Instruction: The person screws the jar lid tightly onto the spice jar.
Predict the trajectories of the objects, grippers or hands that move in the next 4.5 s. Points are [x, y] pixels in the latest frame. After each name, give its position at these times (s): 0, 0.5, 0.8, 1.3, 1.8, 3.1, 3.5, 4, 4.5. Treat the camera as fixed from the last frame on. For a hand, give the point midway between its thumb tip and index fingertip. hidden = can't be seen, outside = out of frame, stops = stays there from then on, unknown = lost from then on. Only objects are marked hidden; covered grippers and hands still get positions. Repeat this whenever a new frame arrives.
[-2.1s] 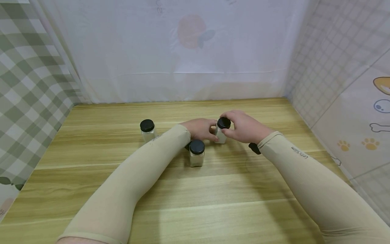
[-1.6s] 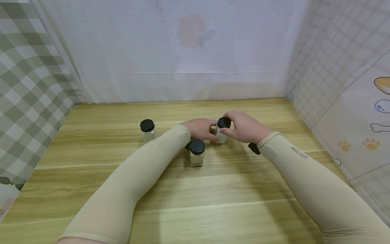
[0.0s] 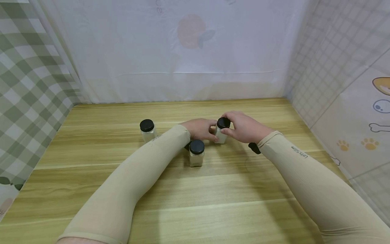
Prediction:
left hand: [226, 134] [226, 135] [225, 135] [225, 136] [224, 137] [224, 137] [222, 137] [215, 124] [214, 116]

